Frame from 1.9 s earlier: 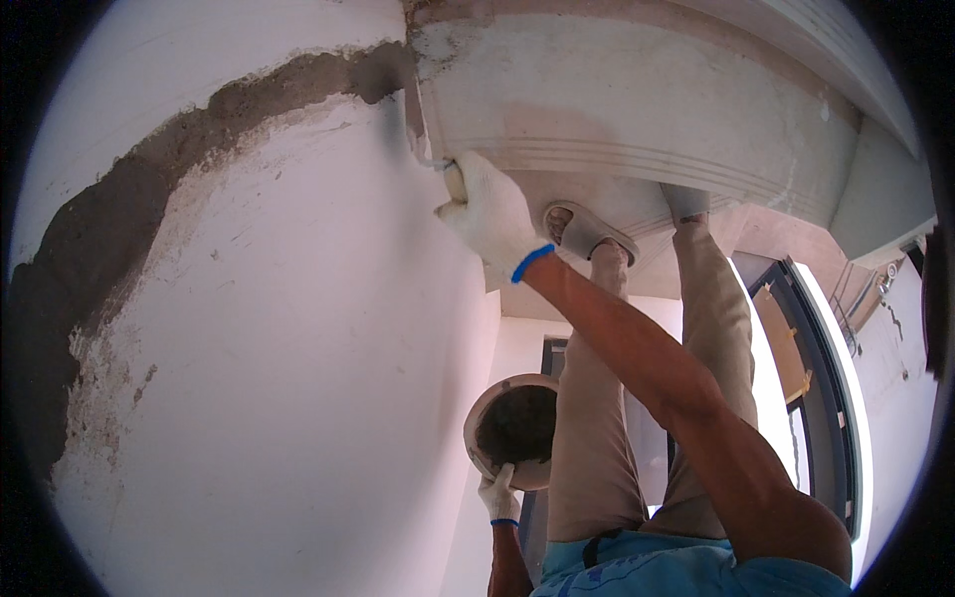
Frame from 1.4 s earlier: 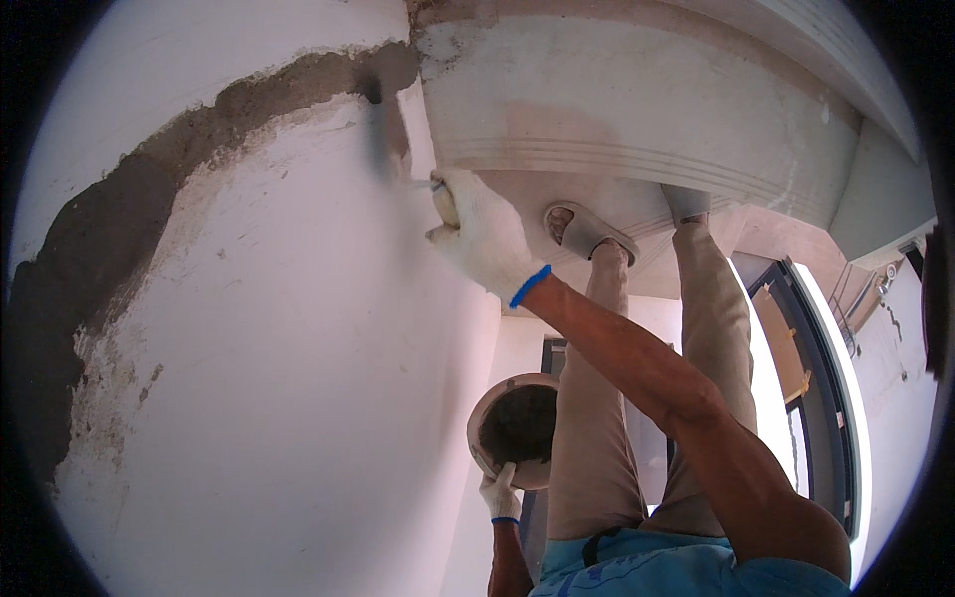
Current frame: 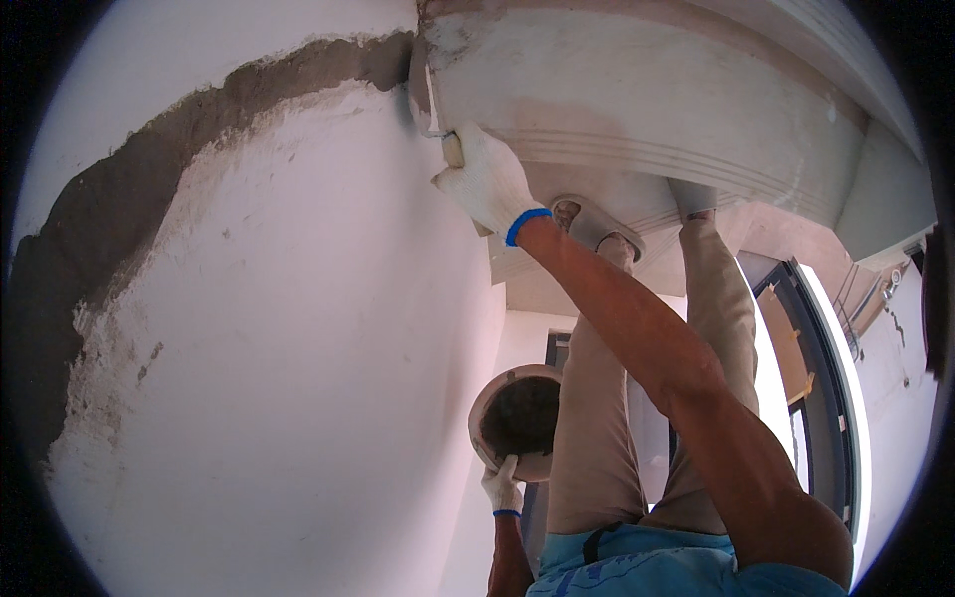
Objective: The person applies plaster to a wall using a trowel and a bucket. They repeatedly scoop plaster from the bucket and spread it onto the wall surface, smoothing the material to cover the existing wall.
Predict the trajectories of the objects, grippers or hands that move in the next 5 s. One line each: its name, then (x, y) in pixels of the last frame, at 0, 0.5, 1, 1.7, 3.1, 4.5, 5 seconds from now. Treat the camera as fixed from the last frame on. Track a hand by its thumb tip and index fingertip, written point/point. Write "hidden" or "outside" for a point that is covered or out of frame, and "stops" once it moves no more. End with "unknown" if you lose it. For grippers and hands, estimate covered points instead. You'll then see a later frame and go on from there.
metal trowel with wooden handle: (425, 110) (406, 164) (427, 256) (698, 361) (596, 391) (578, 201) (461, 116)
round plaster bucket: (522, 421) (523, 422) (530, 411) (575, 368) (597, 391) (540, 410) (554, 437)
left hand: (514, 457)/(502, 446) (514, 457)/(503, 446) (517, 449)/(506, 439) (539, 415)/(534, 397) (555, 447)/(540, 417) (530, 465)/(519, 442) (555, 479)/(543, 464)
right hand: (440, 179)/(454, 146) (435, 249)/(442, 196) (497, 334)/(482, 258) (782, 397)/(757, 344) (650, 396)/(646, 372) (684, 289)/(641, 233) (537, 182)/(518, 149)

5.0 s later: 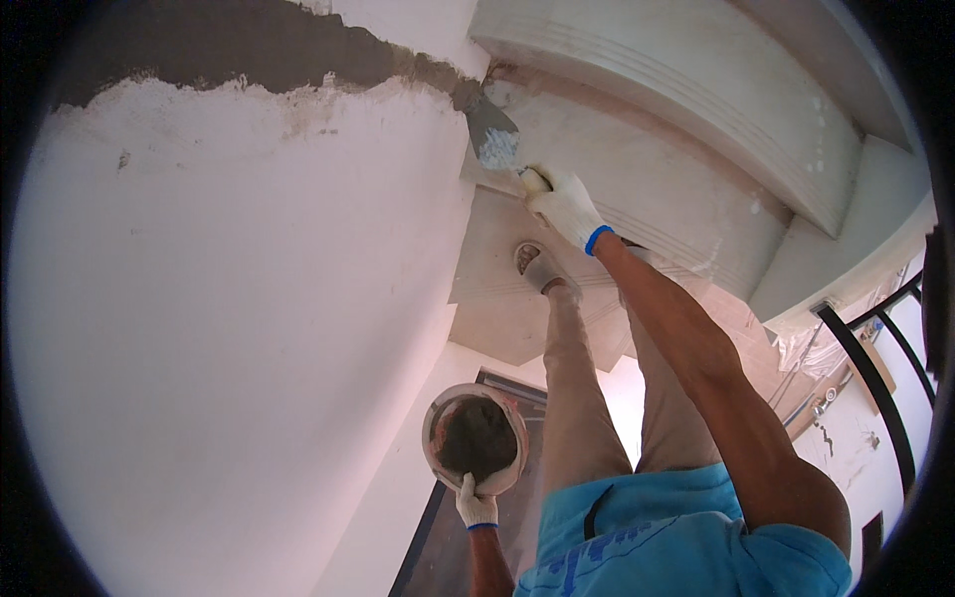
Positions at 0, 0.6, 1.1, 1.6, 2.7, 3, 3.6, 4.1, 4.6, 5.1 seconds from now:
metal trowel with wooden handle: (497, 145) (486, 126) (453, 132) (426, 122) (474, 139) (458, 133) (427, 121) (391, 127) (385, 138) (434, 141)
round plaster bucket: (475, 439) (471, 440) (463, 435) (461, 429) (457, 430) (457, 434) (454, 428) (452, 424) (451, 418) (446, 418)
left hand: (469, 477)/(459, 464) (463, 476)/(458, 465) (454, 470)/(449, 459) (454, 466)/(448, 456) (447, 467)/(441, 455) (447, 470)/(441, 459) (442, 464)/(438, 453) (440, 460)/(436, 450) (437, 456)/(432, 445) (432, 456)/(428, 444)
right hand: (528, 198)/(521, 178) (507, 177)/(509, 157) (469, 183)/(480, 167) (425, 189)/(444, 174) (471, 196)/(490, 175) (458, 184)/(477, 165) (434, 188)/(456, 171) (396, 211)/(421, 179) (394, 234)/(418, 195) (433, 217)/(462, 195)

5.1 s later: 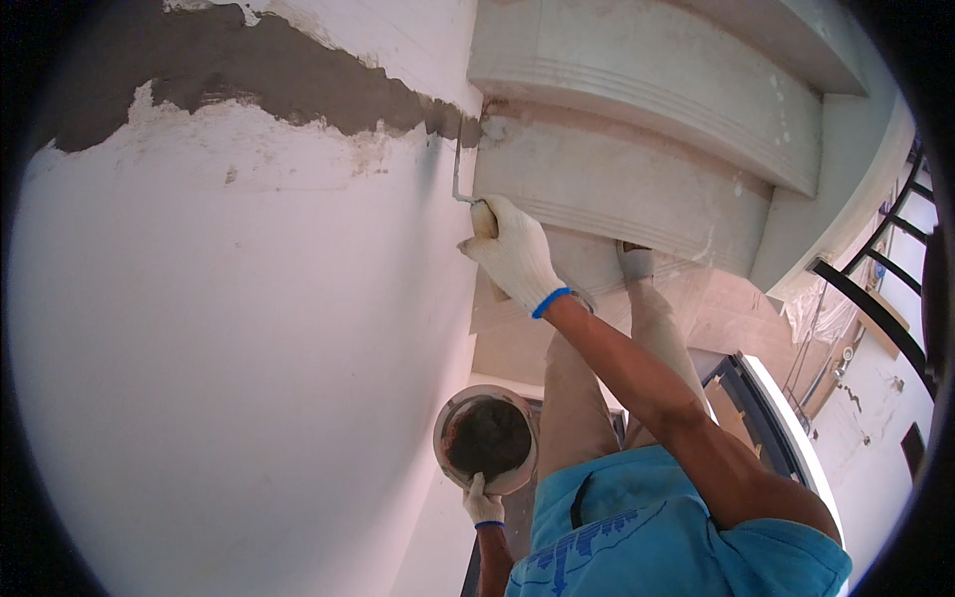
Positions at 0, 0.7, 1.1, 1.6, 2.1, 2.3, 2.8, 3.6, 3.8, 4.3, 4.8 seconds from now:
metal trowel with wooden handle: (457, 176) (448, 182) (441, 160) (431, 164) (457, 188) (463, 173) (435, 169) (430, 166) (445, 170) (436, 178) (430, 183)
right hand: (465, 243)/(486, 221) (467, 262)/(480, 216) (452, 223)/(471, 202) (442, 229)/(462, 212) (471, 254)/(487, 228) (467, 231)/(486, 213) (437, 227)/(458, 216) (442, 232)/(461, 211) (460, 238)/(476, 213) (457, 244)/(475, 224) (458, 257)/(467, 208)

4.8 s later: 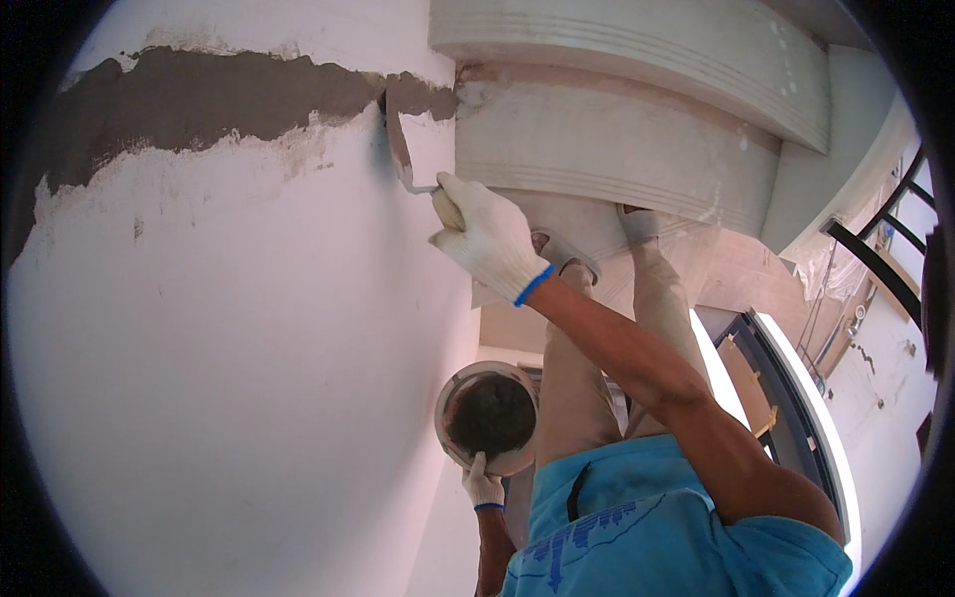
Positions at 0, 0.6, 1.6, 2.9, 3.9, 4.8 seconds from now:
metal trowel with wooden handle: (401, 160) (398, 175) (445, 143) (395, 152) (557, 271) (565, 333)
round plaster bucket: (489, 418) (489, 416) (489, 424) (488, 416) (526, 356) (547, 324)
left hand: (480, 454)/(472, 445) (478, 452)/(469, 442) (480, 459)/(472, 450) (479, 451)/(471, 441) (503, 396)/(495, 386) (518, 363)/(508, 355)
right hand: (439, 237)/(446, 182) (432, 254)/(439, 198) (455, 196)/(468, 174) (416, 237)/(427, 182) (634, 293)/(599, 258) (611, 322)/(604, 316)

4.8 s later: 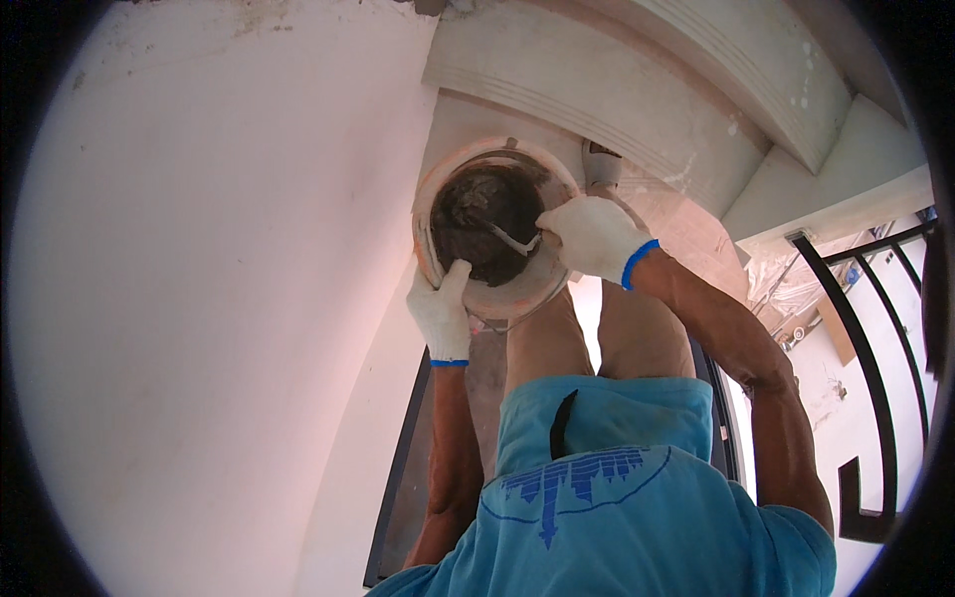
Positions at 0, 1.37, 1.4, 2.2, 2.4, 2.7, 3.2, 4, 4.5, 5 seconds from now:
metal trowel with wooden handle: (512, 242) (533, 244) (536, 243) (496, 85) (462, 44) (427, 31) (421, 27) (350, 35) (391, 34) (373, 32)
round plaster bucket: (495, 228) (488, 233) (487, 234) (472, 235) (473, 238) (473, 243) (469, 241) (467, 252) stops
left hand: (460, 260)/(451, 253) (450, 269)/(442, 257) (449, 271)/(441, 259) (444, 281)/(433, 264) (444, 283)/(434, 267) stops
right hand: (560, 241)/(554, 235) (599, 254)/(576, 245) (606, 256)/(582, 245) (549, 166)/(524, 120) (507, 123)/(491, 76) (461, 107)/(458, 57) (451, 101)/(453, 56) (355, 131)/(378, 70) (404, 119)/(428, 60) (393, 120)/(412, 57)

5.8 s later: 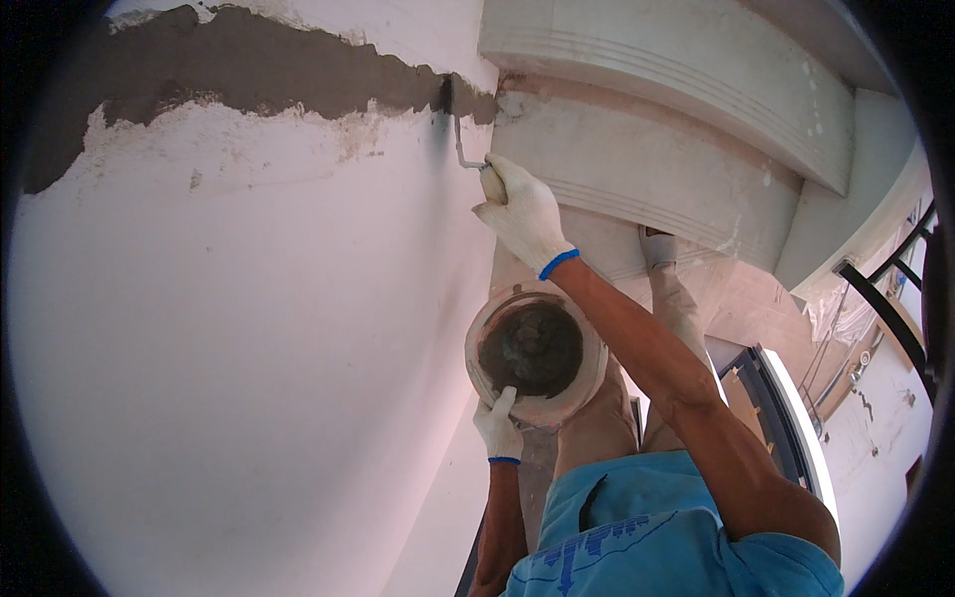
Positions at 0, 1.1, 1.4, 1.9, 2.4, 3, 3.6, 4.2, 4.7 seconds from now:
metal trowel with wooden handle: (458, 142) (444, 152) (450, 172) (457, 139) (451, 146) (447, 143) (432, 149) (438, 142) (431, 159)
right hand: (480, 207)/(491, 160) (468, 225)/(478, 169) (480, 244)/(488, 184) (476, 206)/(488, 157) (471, 216)/(481, 163) (464, 214)/(477, 159) (454, 232)/(468, 167) (461, 225)/(474, 159) (471, 239)/(476, 172)

